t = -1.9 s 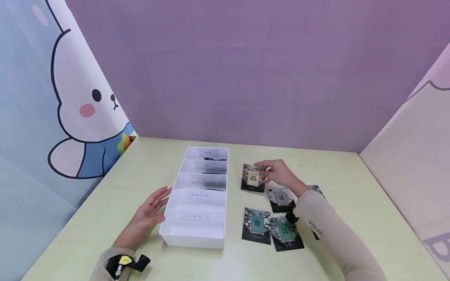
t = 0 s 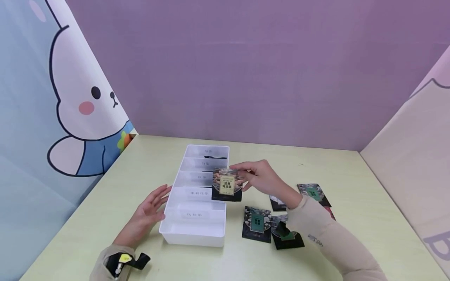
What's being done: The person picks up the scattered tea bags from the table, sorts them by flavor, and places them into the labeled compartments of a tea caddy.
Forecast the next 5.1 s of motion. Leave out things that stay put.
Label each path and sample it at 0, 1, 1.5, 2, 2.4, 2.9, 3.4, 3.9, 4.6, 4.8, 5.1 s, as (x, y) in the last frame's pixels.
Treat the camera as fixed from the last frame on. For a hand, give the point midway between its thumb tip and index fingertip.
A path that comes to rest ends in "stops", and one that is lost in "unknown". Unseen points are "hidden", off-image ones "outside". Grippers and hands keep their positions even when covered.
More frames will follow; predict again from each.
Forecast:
black tea bag with yellow label: (227, 185) (207, 216) (205, 230) (202, 233) (203, 231) (206, 232) stops
right hand: (232, 172) (214, 203) (213, 227) (213, 236) (213, 237) (219, 230) (240, 204) (263, 190) (277, 194) stops

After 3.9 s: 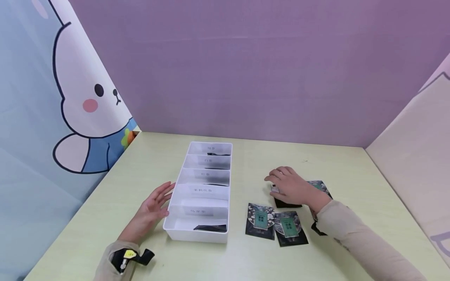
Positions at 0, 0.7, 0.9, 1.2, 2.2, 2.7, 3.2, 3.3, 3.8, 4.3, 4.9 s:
black tea bag with white label: (285, 199) (286, 195) (285, 195) (284, 195) (278, 184) (270, 171) (257, 162) (253, 159) (231, 150) (212, 153) (206, 167)
right hand: (267, 187) (281, 191) (280, 191) (279, 191) (279, 177) (276, 164) (263, 154) (260, 152) (235, 144) (214, 144) (206, 162)

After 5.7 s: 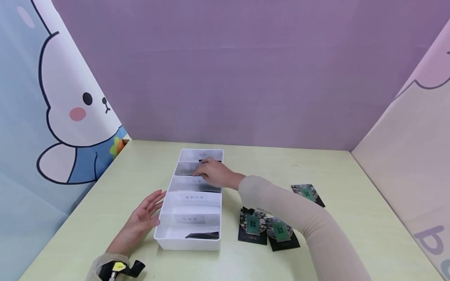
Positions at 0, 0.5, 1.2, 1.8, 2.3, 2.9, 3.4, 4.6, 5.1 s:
black tea bag with green label: (308, 195) (308, 195) (308, 195) (308, 195) (308, 195) (306, 194) (305, 194) (309, 188) (294, 180)
right hand: (195, 176) (197, 176) (225, 176) (260, 178) (288, 183) (303, 190) (303, 190) (301, 180) (296, 171)

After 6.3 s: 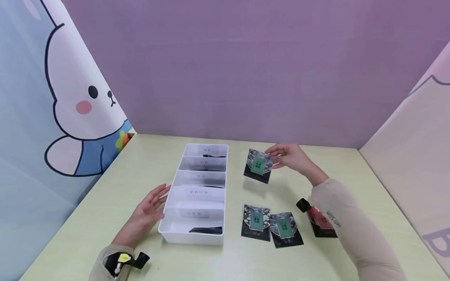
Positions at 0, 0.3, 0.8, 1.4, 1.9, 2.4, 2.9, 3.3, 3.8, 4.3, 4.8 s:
black tea bag with green label: (258, 165) (248, 163) (229, 148) (210, 138) (200, 146) (197, 153) (196, 156) hidden hidden hidden hidden
right hand: (268, 157) (257, 153) (240, 141) (220, 132) (207, 139) (201, 150) (199, 155) (200, 155) (202, 156) (223, 161) (246, 180)

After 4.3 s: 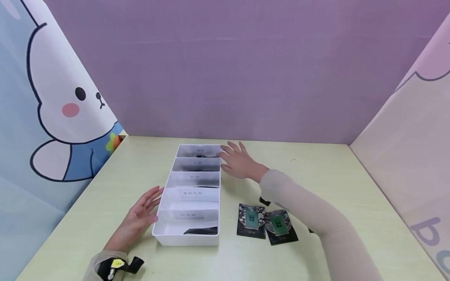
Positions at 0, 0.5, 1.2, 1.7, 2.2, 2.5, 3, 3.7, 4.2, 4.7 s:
black tea bag with teal label: (251, 221) (251, 221) (251, 220) (251, 220) (253, 204) (255, 194) (252, 186) (239, 175) (225, 170) (207, 181)
right hand: (217, 160) (240, 178) (251, 217) (251, 220) (253, 196) (255, 184) (253, 175) (243, 166) (230, 162) (215, 172)

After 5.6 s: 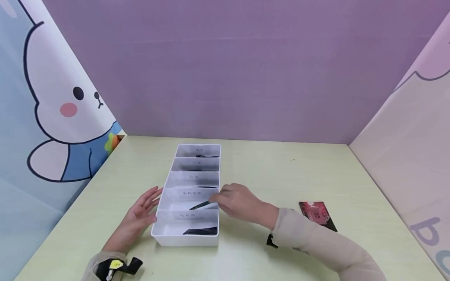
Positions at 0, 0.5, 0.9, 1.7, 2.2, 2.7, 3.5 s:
black tea bag with green label: (284, 225) (284, 225) (284, 225) (284, 225) (282, 226) (280, 224) (269, 190)
right hand: (213, 201) (214, 206) (216, 206) (259, 204) (275, 219) (277, 222) (275, 179)

